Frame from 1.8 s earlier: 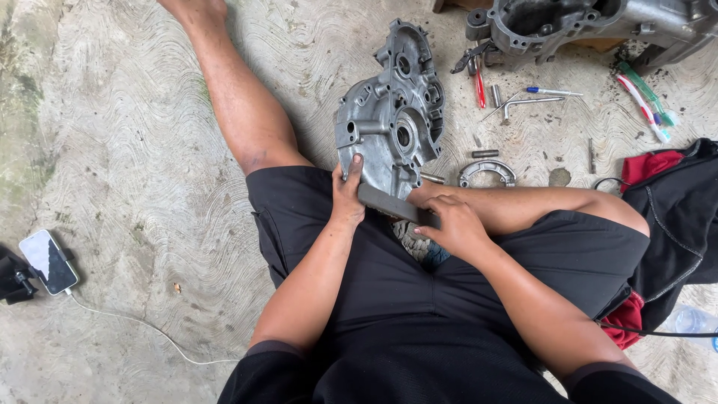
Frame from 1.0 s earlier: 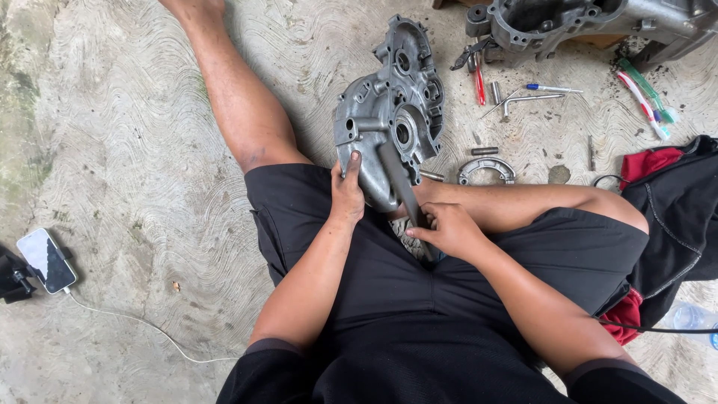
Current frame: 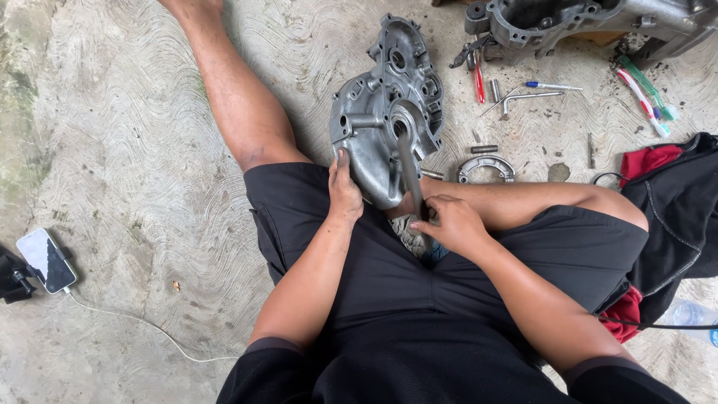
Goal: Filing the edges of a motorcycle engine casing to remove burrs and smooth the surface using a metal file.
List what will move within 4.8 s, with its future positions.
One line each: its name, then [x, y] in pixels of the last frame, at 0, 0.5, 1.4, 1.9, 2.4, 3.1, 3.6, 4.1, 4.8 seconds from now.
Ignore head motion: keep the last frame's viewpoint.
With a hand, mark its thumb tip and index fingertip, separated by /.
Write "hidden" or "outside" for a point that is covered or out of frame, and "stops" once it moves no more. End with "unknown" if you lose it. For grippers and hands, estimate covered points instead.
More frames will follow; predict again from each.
gray metal engine casing half: [387, 113] [387, 114] [388, 115] [388, 115] [388, 115] [354, 128] [171, 256] [176, 275] [325, 175]
long flat dark wire brush (file-like tool): [414, 185] [404, 200] [405, 199] [407, 191] [405, 194] [388, 203] [322, 247] [320, 273] [416, 230]
left hand: [336, 152]/[358, 155] [343, 151]/[352, 152] [341, 155]/[357, 156] [343, 154]/[360, 155] [355, 153]/[360, 161] [348, 168]/[345, 178] [192, 297]/[216, 303] [199, 310]/[212, 325] [328, 203]/[329, 229]
right hand: [414, 229]/[424, 213] [414, 229]/[422, 208] [413, 230]/[421, 211] [416, 225]/[427, 206] [415, 228]/[424, 209] [400, 236]/[407, 210] [344, 297]/[339, 259] [350, 313]/[346, 283] [428, 280]/[429, 257]

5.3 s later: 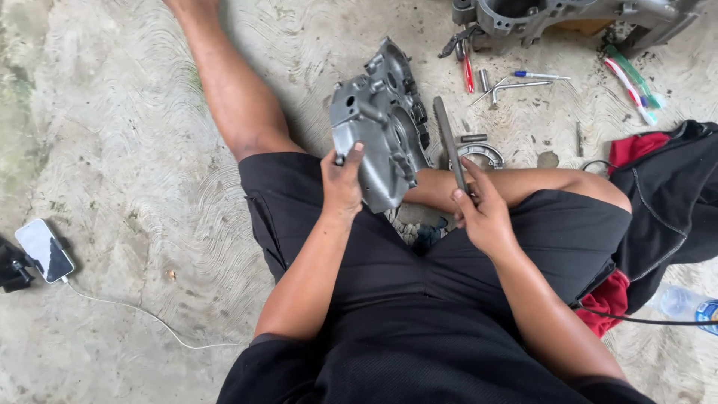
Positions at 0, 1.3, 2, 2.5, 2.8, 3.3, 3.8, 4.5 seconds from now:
long flat dark wire brush (file-like tool): [453, 157] [409, 165] [446, 167] [425, 175] [442, 188] [428, 165] [414, 151] [423, 152]
left hand: [367, 139]/[362, 159] [359, 156]/[348, 147] [349, 151]/[340, 147] [351, 152]/[342, 147] [355, 152]/[345, 146] [347, 150]/[340, 146] [356, 155]/[346, 148] [348, 149]/[341, 145]
right hand: [459, 193]/[464, 161] [419, 199]/[410, 171] [453, 203]/[447, 174] [441, 209]/[432, 183] [453, 218]/[447, 191] [438, 199]/[433, 171] [426, 182]/[416, 155] [434, 187]/[427, 160]

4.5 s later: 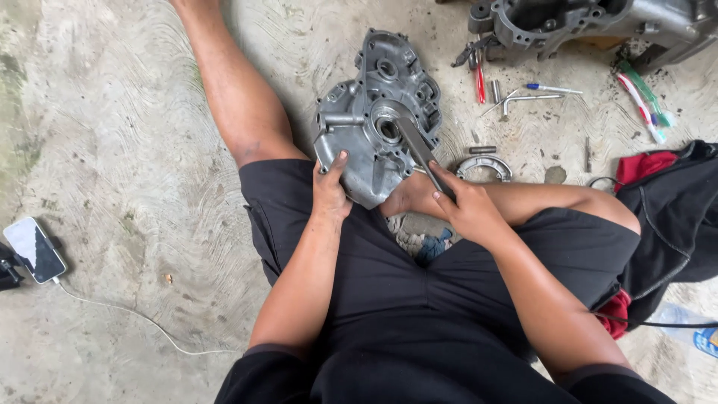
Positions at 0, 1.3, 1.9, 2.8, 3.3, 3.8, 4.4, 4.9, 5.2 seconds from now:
gray metal engine casing half: [377, 118] [391, 105] [403, 82] [415, 61] [392, 67] [377, 72] [412, 92] [362, 91] [351, 96]
long flat dark wire brush (file-like tool): [425, 159] [453, 143] [469, 128] [439, 167] [432, 166] [430, 184] [432, 208] [420, 205] [415, 192]
left hand: [348, 153]/[341, 147] [399, 133]/[390, 116] [376, 47]/[374, 28] [415, 96]/[412, 57] [388, 103]/[382, 56] [394, 125]/[367, 87] [436, 158]/[422, 122] [397, 140]/[354, 113] [380, 145]/[378, 130]
right hand: [434, 195]/[428, 167] [455, 180]/[469, 142] [464, 182]/[480, 139] [457, 209]/[450, 169] [445, 206]/[440, 168] [429, 223]/[432, 181] [422, 217]/[429, 177] [418, 227]/[423, 186] [410, 221]/[417, 172]

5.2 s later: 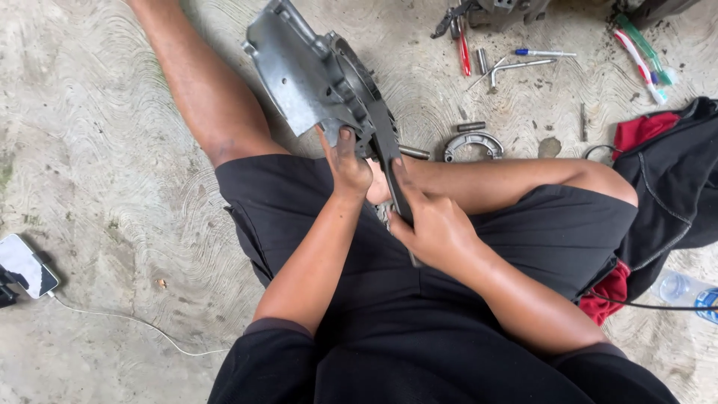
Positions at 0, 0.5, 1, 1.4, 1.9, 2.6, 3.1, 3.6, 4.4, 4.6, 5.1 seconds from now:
gray metal engine casing half: [316, 81] [328, 75] [328, 85] [323, 83] [313, 84] [312, 80] [334, 81] [343, 72] [339, 67] [328, 72] [340, 81]
long flat dark wire brush (file-like tool): [395, 182] [399, 176] [390, 143] [394, 148] [388, 174] [384, 152] [408, 191] [401, 171] [399, 159] [395, 165] [399, 188]
left hand: [354, 133]/[350, 117] [365, 133]/[340, 110] [364, 141]/[347, 117] [360, 128]/[332, 104] [342, 135]/[321, 121] [346, 132]/[343, 110] [373, 137]/[354, 121] [370, 137]/[340, 114] [388, 136]/[343, 97] [376, 137]/[332, 103] [400, 152]/[354, 114]
right hand: [392, 213]/[396, 160] [394, 206]/[398, 156] [389, 185]/[392, 138] [396, 191]/[398, 140] [384, 202]/[383, 148] [383, 190]/[384, 140] [407, 211]/[407, 164] [402, 204]/[403, 155] [397, 187]/[401, 143] [398, 194]/[399, 144] [393, 204]/[396, 161]

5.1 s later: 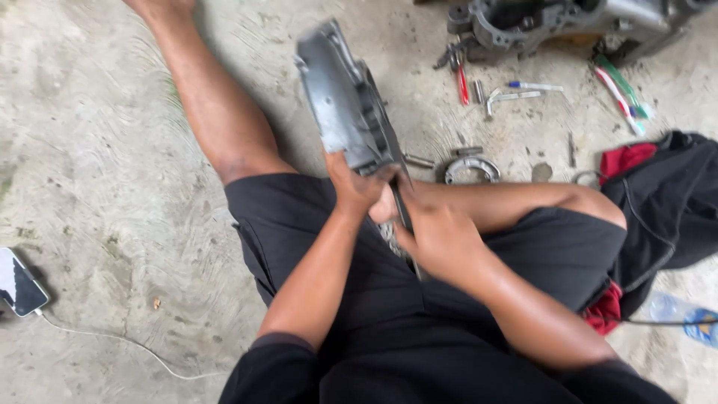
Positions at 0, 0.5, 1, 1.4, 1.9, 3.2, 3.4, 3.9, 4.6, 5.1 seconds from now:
gray metal engine casing half: [346, 99] [342, 87] [345, 91] [321, 92] [315, 100] [330, 101] [336, 99] [335, 99] [323, 94] [323, 91]
long flat dark wire brush (file-like tool): [402, 202] [397, 181] [396, 157] [388, 158] [387, 182] [408, 198] [426, 153] [403, 194] [409, 160] [411, 143]
left hand: [402, 167]/[358, 130] [403, 154]/[360, 122] [411, 151]/[363, 118] [378, 139]/[324, 109] [377, 155]/[327, 129] [385, 151]/[333, 117] [386, 155]/[334, 121] [387, 157]/[345, 122] [379, 155]/[324, 122] [367, 156]/[310, 112]
right hand: [396, 217]/[399, 175] [397, 211]/[403, 169] [392, 192]/[407, 161] [392, 200]/[393, 155] [390, 215]/[389, 166] [411, 220]/[410, 172] [415, 186]/[424, 142] [401, 214]/[402, 170] [414, 191]/[404, 148] [425, 173]/[405, 136]

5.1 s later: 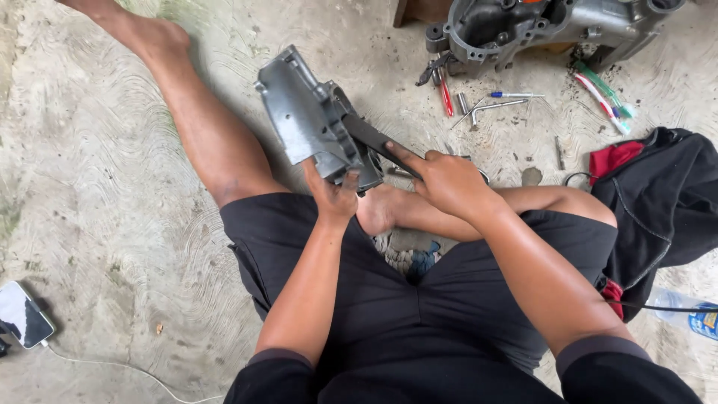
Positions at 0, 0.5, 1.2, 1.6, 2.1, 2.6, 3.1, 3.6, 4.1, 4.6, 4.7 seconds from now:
gray metal engine casing half: [316, 118] [314, 116] [318, 117] [322, 120] [321, 114] [320, 118] [326, 112] [330, 122] [342, 113] stops
long flat dark wire brush (file-like tool): [402, 159] [400, 207] [383, 220] [391, 223] [396, 226] [393, 218] [392, 218] [399, 187] [430, 201] stops
left hand: [361, 175]/[306, 138] [369, 172]/[311, 147] [351, 176]/[355, 180] [355, 167]/[327, 142] [353, 155]/[319, 130] [355, 165]/[349, 147] [361, 159]/[368, 155] [364, 152]/[323, 116] [373, 154]/[334, 114] [374, 159]/[337, 118] [373, 160]/[334, 116]
right hand: [417, 187]/[395, 153] [403, 234]/[398, 202] [380, 238]/[379, 189] [386, 244]/[384, 200] [406, 228]/[385, 199] [402, 231]/[390, 189] [398, 228]/[387, 190] [414, 200]/[392, 174] [444, 196]/[416, 174] [448, 194]/[420, 176] [446, 200]/[419, 181]

